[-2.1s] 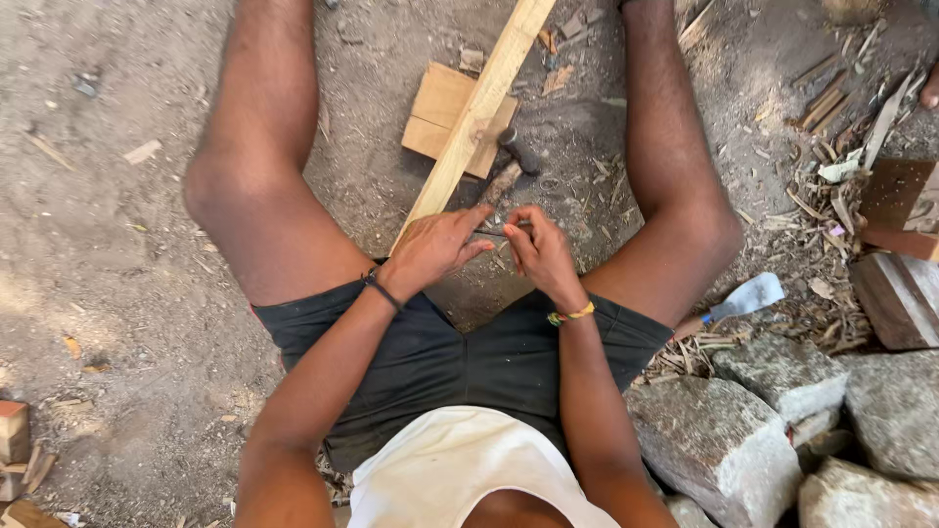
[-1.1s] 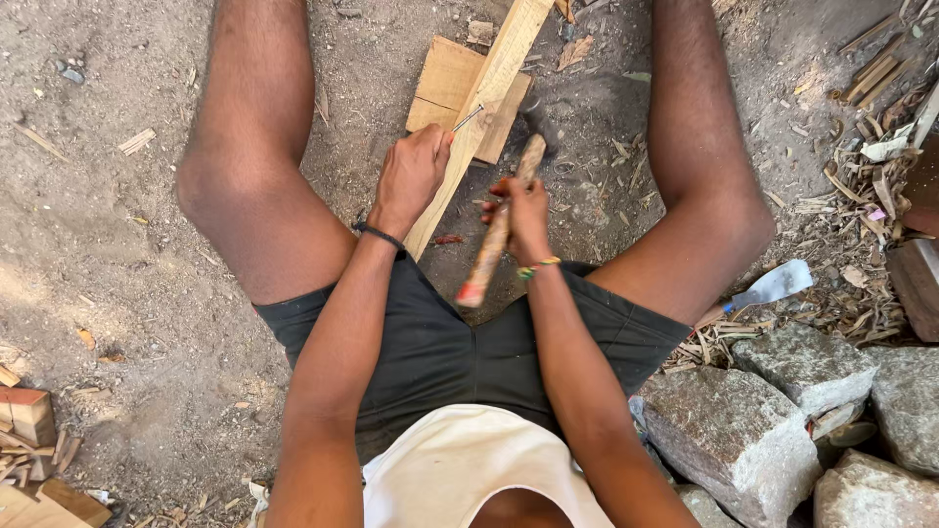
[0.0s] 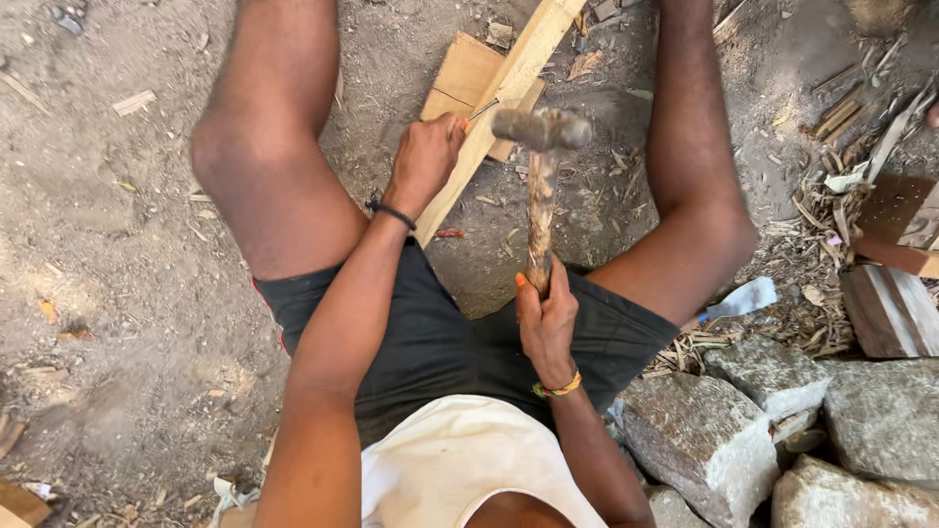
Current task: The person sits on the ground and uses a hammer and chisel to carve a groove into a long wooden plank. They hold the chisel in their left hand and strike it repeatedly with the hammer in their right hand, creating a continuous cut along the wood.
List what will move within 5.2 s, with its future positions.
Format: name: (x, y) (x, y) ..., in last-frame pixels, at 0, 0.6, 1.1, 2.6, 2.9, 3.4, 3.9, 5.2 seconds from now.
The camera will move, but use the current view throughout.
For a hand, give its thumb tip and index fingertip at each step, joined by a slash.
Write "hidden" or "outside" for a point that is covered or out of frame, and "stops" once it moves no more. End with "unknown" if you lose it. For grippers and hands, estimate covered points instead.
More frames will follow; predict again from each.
wooden-handled hammer: (540, 198) (536, 190) (686, 198) (547, 176) (515, 192) (507, 196) (559, 193) (630, 173)
thin nail-like metal chisel: (481, 111) (485, 113) (483, 121) (490, 127) (489, 124) (489, 133) (491, 127) (503, 115)
left hand: (465, 123)/(453, 135) (466, 124)/(457, 136) (470, 134)/(457, 141) (478, 140)/(460, 148) (477, 139)/(461, 147) (480, 142)/(465, 146) (480, 143)/(469, 138) (491, 131)/(477, 141)
right hand: (525, 283)/(531, 262) (545, 243)/(570, 229) (596, 267)/(617, 256) (549, 250)/(578, 232) (534, 261)/(561, 240) (531, 243)/(555, 225) (539, 255)/(558, 237) (573, 238)/(599, 233)

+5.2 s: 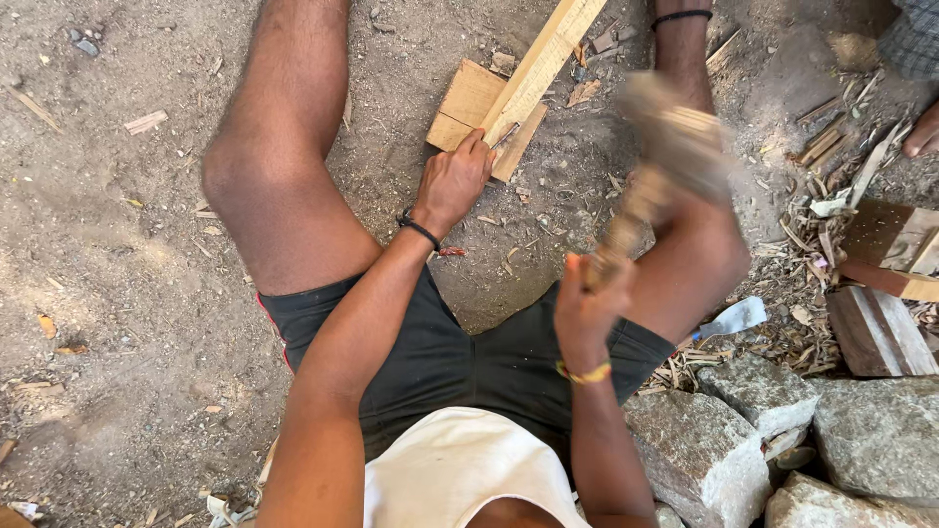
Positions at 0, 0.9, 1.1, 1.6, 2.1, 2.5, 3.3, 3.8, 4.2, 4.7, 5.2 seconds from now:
wooden-handled hammer: (646, 198) (580, 235) (591, 217) (532, 207) (647, 202) (654, 224) (637, 194) (532, 207) (627, 191) (549, 195) (515, 196)
thin nail-like metal chisel: (502, 136) (499, 148) (492, 145) (489, 153) (484, 142) (487, 145) (483, 142) (478, 146) (476, 137) (479, 141) (467, 143)
left hand: (491, 151)/(476, 161) (483, 163)/(469, 166) (479, 162)/(465, 164) (477, 164)/(467, 164) (473, 156)/(468, 149) (473, 161)/(464, 159) (470, 158)/(467, 147) (468, 155)/(460, 157) (466, 154)/(461, 145) (466, 157)/(462, 152) (460, 157)/(456, 151)
right hand: (573, 254)/(598, 249) (544, 289)/(556, 294) (546, 283)/(561, 287) (526, 262)/(548, 258) (577, 285)/(594, 272) (575, 294)/(590, 286) (578, 267)/(591, 266) (524, 255)/(545, 252) (567, 265)/(586, 260) (530, 262)/(547, 259) (516, 252)/(538, 244)

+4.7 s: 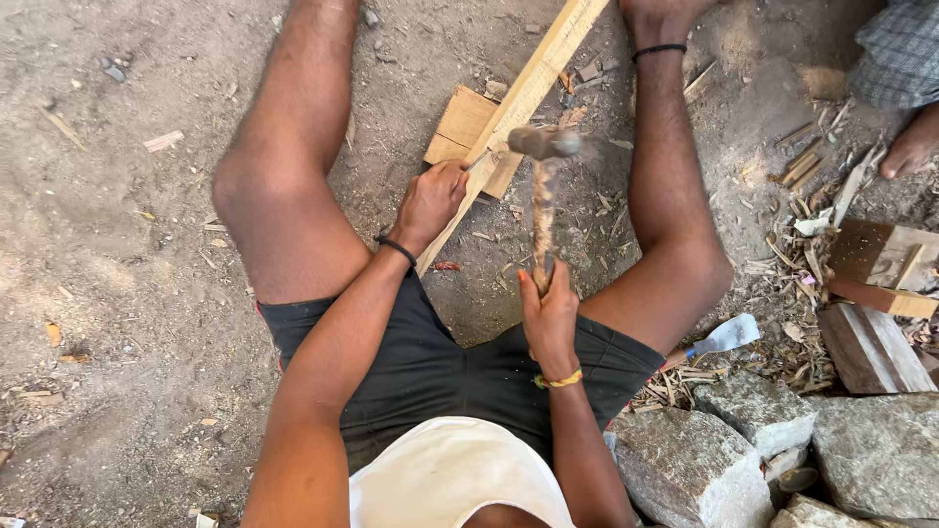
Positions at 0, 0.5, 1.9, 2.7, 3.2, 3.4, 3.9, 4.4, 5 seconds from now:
wooden-handled hammer: (543, 210) (511, 211) (535, 209) (537, 215) (612, 228) (606, 247) (551, 233) (522, 231) (554, 225)
thin nail-like metal chisel: (477, 160) (466, 161) (477, 167) (484, 170) (481, 178) (483, 175) (485, 186) stops
left hand: (465, 174)/(461, 170) (459, 174)/(456, 169) (468, 183)/(460, 180) (473, 186)/(462, 182) (468, 191)/(456, 194) (471, 190)/(458, 192) (476, 198)/(465, 198) (464, 201)/(458, 193) (466, 204)/(454, 202)
right hand: (525, 274)/(542, 271) (512, 265)/(534, 257) (527, 269)/(546, 259) (525, 275)/(543, 265) (564, 300)/(575, 303) (554, 312)/(565, 305) (529, 295)/(545, 290) (521, 288)/(541, 280) (530, 296)/(550, 289)

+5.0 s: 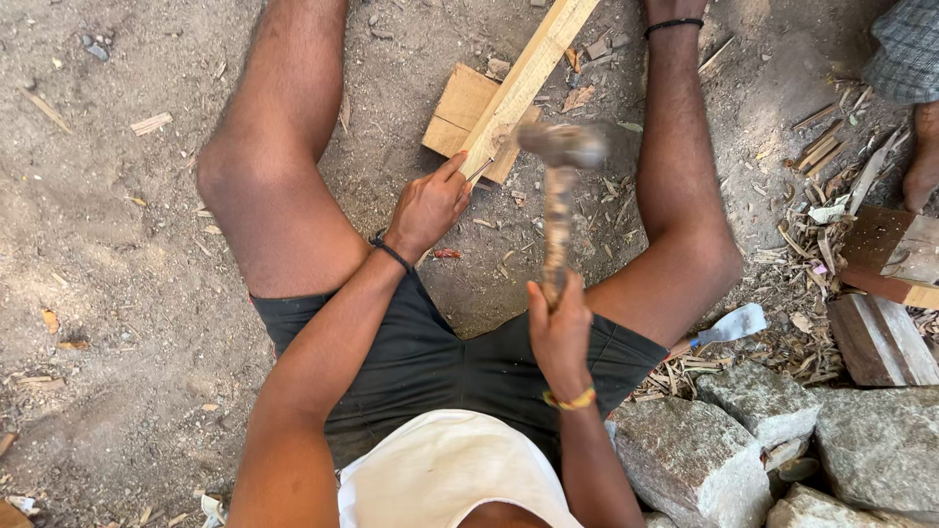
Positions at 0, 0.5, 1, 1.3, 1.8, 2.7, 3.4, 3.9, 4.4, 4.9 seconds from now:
wooden-handled hammer: (558, 213) (599, 204) (538, 214) (622, 208) (577, 208) (582, 195) (621, 190) (564, 188) (509, 190) (532, 203)
thin nail-like metal chisel: (480, 170) (476, 168) (479, 178) (478, 164) (474, 166) (476, 162) (472, 154) (472, 149) (467, 156) (467, 159)
left hand: (466, 190)/(454, 188) (464, 185)/(452, 189) (466, 196)/(455, 199) (466, 184)/(455, 186) (460, 185)/(451, 189) (465, 183)/(456, 182) (463, 172)/(456, 172) (461, 169)/(455, 168) (458, 174)/(453, 170) (457, 179)/(450, 179)
right hand: (532, 287)/(552, 280) (556, 286)/(569, 277) (527, 281)/(545, 279) (561, 288)/(580, 284) (547, 281)/(564, 273) (547, 276)/(566, 262) (561, 271)/(577, 263) (536, 268)/(553, 258) (506, 259)/(528, 237) (514, 271)/(538, 256)

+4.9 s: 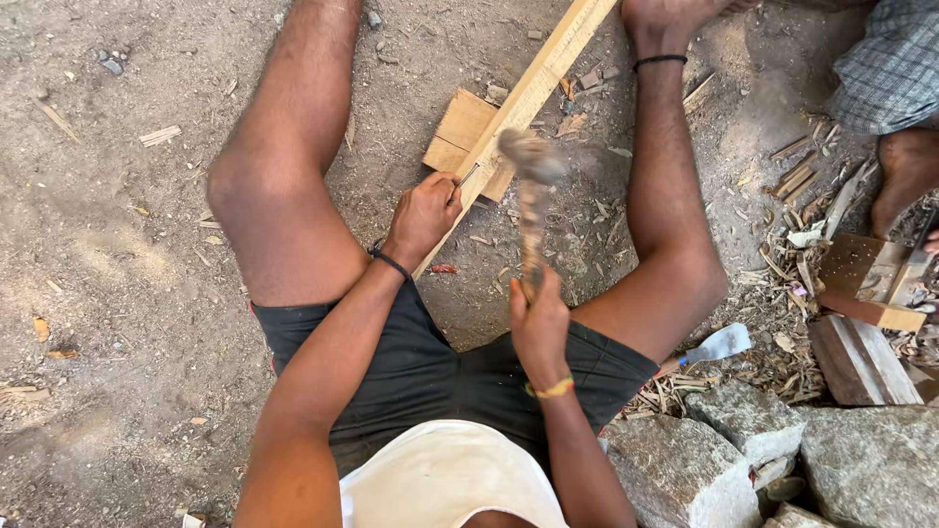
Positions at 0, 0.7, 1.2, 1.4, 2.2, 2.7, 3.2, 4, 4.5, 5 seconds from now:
wooden-handled hammer: (531, 217) (517, 220) (600, 219) (525, 226) (508, 226) (597, 208) (525, 265) (568, 228) (577, 223) (523, 225)
right hand: (513, 283)/(536, 268) (512, 288)/(529, 277) (553, 301)/(563, 300) (517, 291)/(536, 275) (508, 282)/(523, 272) (556, 293)/(564, 296) (515, 311)/(516, 314) (534, 298)/(554, 282) (540, 301)/(549, 299) (511, 283)/(529, 270)

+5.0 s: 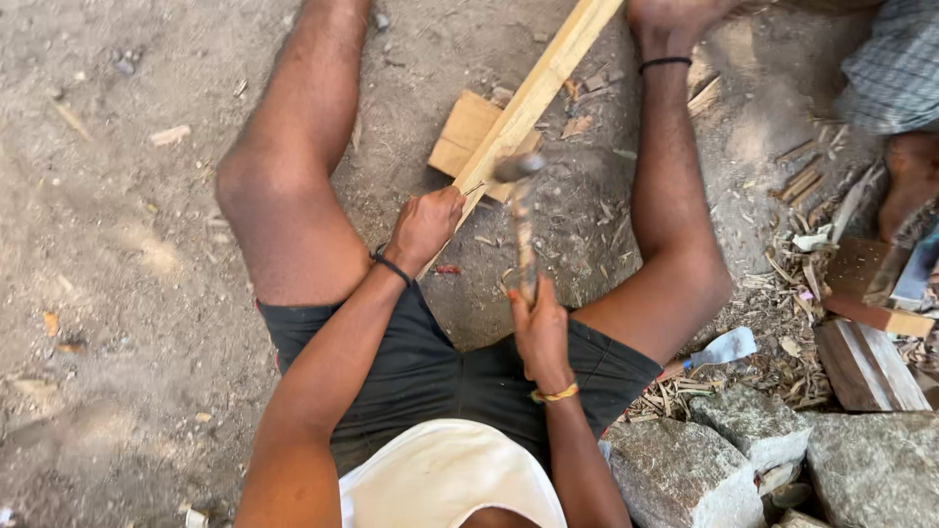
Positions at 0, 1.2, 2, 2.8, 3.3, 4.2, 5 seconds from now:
wooden-handled hammer: (524, 232) (569, 224) (571, 230) (531, 239) (699, 241) (557, 268) (518, 237)
thin nail-like metal chisel: (474, 189) (474, 183) (479, 172) (483, 172) (474, 190) (474, 192) (475, 180)
left hand: (462, 197)/(449, 204) (465, 193)/(453, 198) (470, 182)/(457, 188) (474, 183)/(464, 186) (467, 196)/(455, 199) (466, 197)/(454, 200) (467, 188)/(455, 191)
right hand: (512, 289)/(529, 277) (532, 298)/(549, 288) (541, 306)/(546, 308) (523, 288)/(534, 280) (610, 311)/(630, 293) (535, 326)/(543, 328) (514, 299)/(534, 281)

